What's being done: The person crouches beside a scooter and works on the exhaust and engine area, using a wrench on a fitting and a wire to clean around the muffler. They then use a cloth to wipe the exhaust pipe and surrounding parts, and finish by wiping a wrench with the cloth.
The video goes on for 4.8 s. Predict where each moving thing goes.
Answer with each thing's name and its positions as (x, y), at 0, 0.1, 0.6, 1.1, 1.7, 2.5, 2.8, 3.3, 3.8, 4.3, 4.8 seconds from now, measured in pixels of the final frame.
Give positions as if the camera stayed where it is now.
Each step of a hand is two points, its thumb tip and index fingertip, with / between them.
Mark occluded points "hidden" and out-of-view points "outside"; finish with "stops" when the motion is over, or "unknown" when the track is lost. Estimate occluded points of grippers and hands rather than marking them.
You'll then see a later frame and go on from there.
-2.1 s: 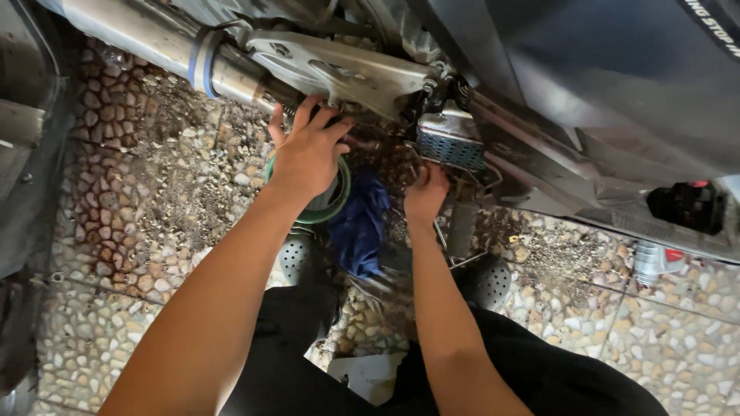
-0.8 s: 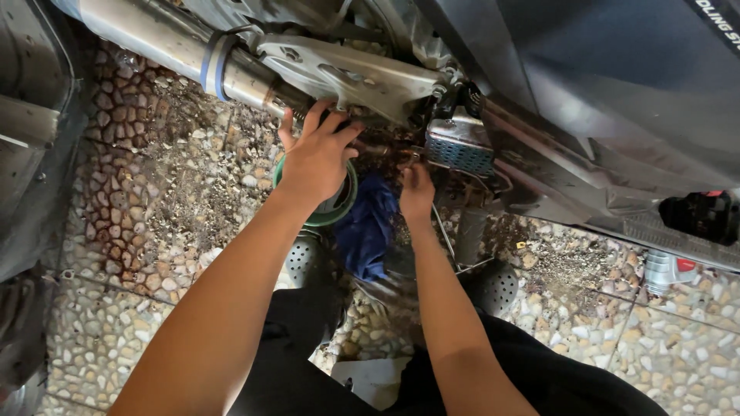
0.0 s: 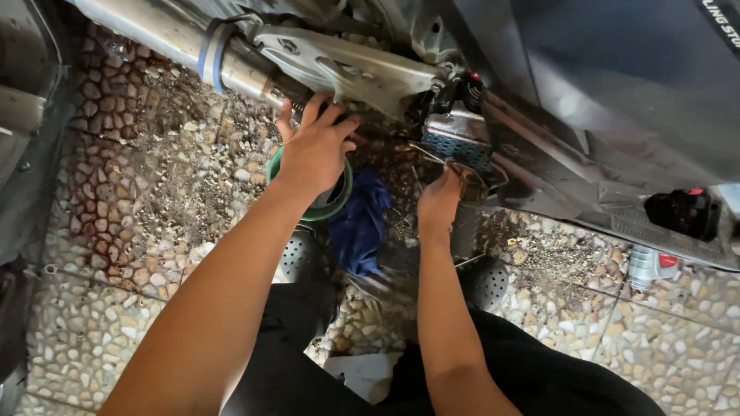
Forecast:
metal ring wrench: (437, 159) (435, 160) (416, 179) (425, 165) (374, 218) outside outside outside (409, 270) (425, 211) (424, 202)
small metal bolt: hidden hidden hidden hidden hidden outside outside (475, 365) (419, 293) (412, 226) (408, 209)
left hand: (349, 147)/(356, 122) (349, 148)/(356, 122) (350, 148)/(356, 124) (349, 148)/(355, 124) (356, 140)/(363, 112) outside outside (442, 357)/(445, 337) (401, 292)/(400, 271) (408, 229)/(408, 219) (406, 207)/(404, 199)
right hand: (443, 171)/(446, 162) (442, 169)/(444, 161) (410, 186)/(410, 184) (409, 142)/(401, 148) (372, 195)/(368, 196) outside outside (358, 377)/(368, 370) (394, 238)/(404, 232) (424, 223)/(435, 211) (418, 221)/(421, 212)

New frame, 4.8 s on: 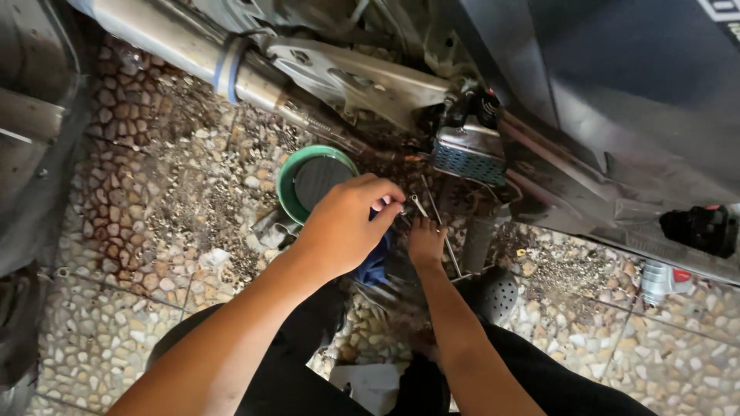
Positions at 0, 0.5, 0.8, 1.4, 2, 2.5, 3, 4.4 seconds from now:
metal ring wrench: (421, 210) (413, 239) stops
small metal bolt: (402, 210) (426, 200) (441, 229) (446, 247) (451, 262) (450, 258) (433, 223) (412, 214)
dark-handled paintbrush: hidden (393, 270) (521, 388) (529, 414) outside (524, 316) (522, 240) (502, 263)
left hand: (401, 209)/(399, 202) (403, 192)/(417, 187) (418, 218)/(434, 211) (434, 242)/(448, 232) (442, 251)/(454, 246) (442, 248)/(451, 241) (421, 211)/(431, 206) (402, 205)/(404, 199)
right hand: (416, 230)/(418, 221) (381, 279)/(394, 276) (488, 347)/(490, 345) (482, 349)/(500, 351) (505, 348)/(518, 352) (499, 314)/(512, 311) (507, 237)/(499, 233) (467, 271)/(475, 271)

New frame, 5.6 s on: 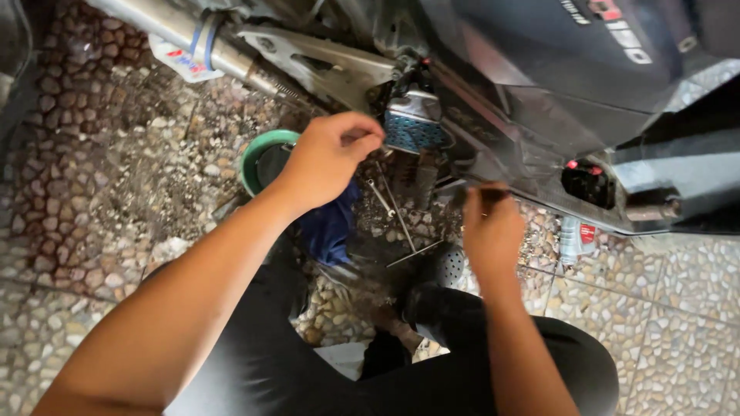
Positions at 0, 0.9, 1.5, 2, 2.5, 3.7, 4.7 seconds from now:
small metal bolt: (385, 150) (423, 206) (421, 206) (416, 194) (409, 192) hidden hidden
dark-handled paintbrush: (488, 196) (487, 214) (500, 242) (502, 279) (469, 267) (468, 263) (397, 230)
left hand: (377, 141)/(378, 137) (411, 198)/(416, 192) (414, 199)/(419, 193) (401, 182)/(412, 185) (399, 179)/(410, 182) (411, 191)/(409, 185) (346, 181)/(351, 176)
right hand: (470, 192)/(476, 194) (536, 206)/(511, 201) (503, 237)/(504, 235) (478, 254)/(485, 252) (453, 250)/(465, 248) (450, 245)/(452, 248) (392, 236)/(404, 226)

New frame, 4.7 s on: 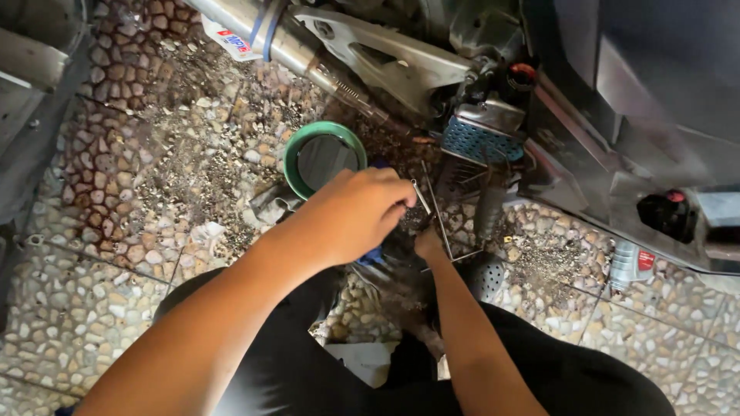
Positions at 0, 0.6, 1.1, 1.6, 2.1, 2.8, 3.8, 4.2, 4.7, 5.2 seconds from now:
small metal bolt: hidden hidden hidden (451, 200) (497, 225) (500, 251) (505, 334) (508, 334) (516, 303) hidden
blue cloth: (372, 250) (372, 250) (394, 236) hidden hidden hidden hidden hidden hidden hidden
left hand: (402, 212)/(408, 206) (419, 199)/(427, 195) (413, 201)/(418, 195) (442, 196)/(445, 187) (484, 218)/(490, 208) (484, 244)/(492, 232) (494, 324)/(502, 314) (496, 324)/(504, 316) (503, 299)/(512, 284) (538, 309)/(543, 300)
right hand: (417, 232)/(432, 222) (394, 227)/(403, 222) (390, 212)/(384, 211) (446, 237)/(452, 236) (593, 233)/(547, 188) (526, 294)/(514, 254) (466, 331)/(453, 296) (461, 309)/(465, 281) (510, 286)/(520, 271) (573, 250)/(545, 250)

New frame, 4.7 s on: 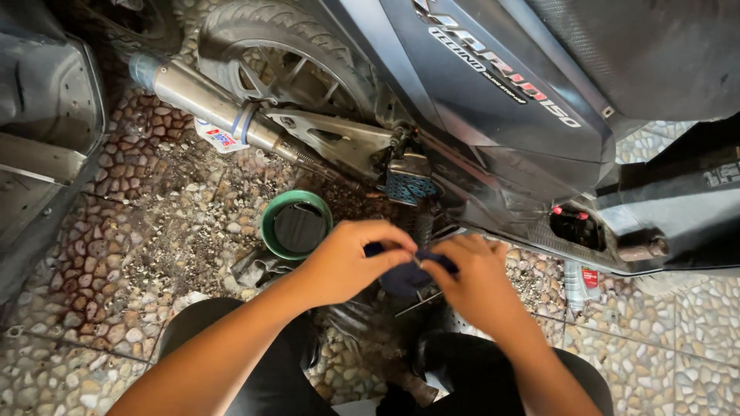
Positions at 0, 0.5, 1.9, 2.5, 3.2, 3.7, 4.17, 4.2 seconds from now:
blue cloth: (407, 272) (443, 269) (416, 276) (418, 302) (419, 294) (427, 289) stops
left hand: (406, 259)/(412, 250) (419, 251)/(418, 243) (411, 255)/(432, 244) (419, 269)/(427, 278) (418, 270)/(416, 270) (422, 277)/(425, 263) (426, 265)/(428, 257) (426, 265)/(428, 256)
right hand: (426, 266)/(431, 255) (463, 234)/(449, 240) (438, 258)/(446, 244) (438, 282)/(447, 278) (444, 275)/(444, 271) (440, 267)/(434, 264) (448, 266)/(446, 261) (448, 264)/(445, 260)

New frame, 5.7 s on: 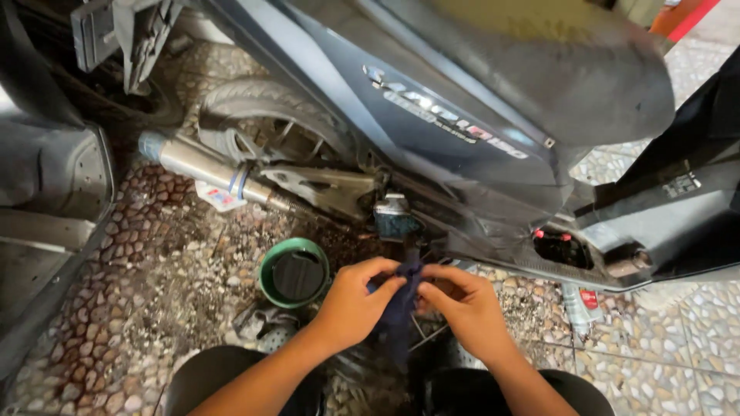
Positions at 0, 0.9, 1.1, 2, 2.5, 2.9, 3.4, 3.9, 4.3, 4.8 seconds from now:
small metal bolt: hidden hidden hidden hidden (428, 291) hidden hidden hidden (418, 275) hidden
blue cloth: (400, 303) (395, 316) (407, 299) (422, 296) (415, 314) (408, 294) (402, 306) (417, 307) (416, 294) (408, 298)
left hand: (401, 280)/(403, 269) (404, 266)/(399, 277) (410, 268)/(396, 276) (417, 289)/(423, 271) (412, 290)/(422, 276) (403, 282)/(407, 268) (400, 285)/(405, 270) (405, 300)/(415, 284) (404, 277)/(412, 267) (400, 285)/(402, 276)
right hand: (426, 288)/(419, 274) (413, 282)/(417, 274) (421, 279)/(418, 270) (440, 282)/(440, 272) (444, 271)/(435, 262) (425, 288)/(424, 277) (424, 289)/(424, 280) (426, 287)/(417, 278) (457, 269)/(447, 262) (424, 289)/(423, 275)

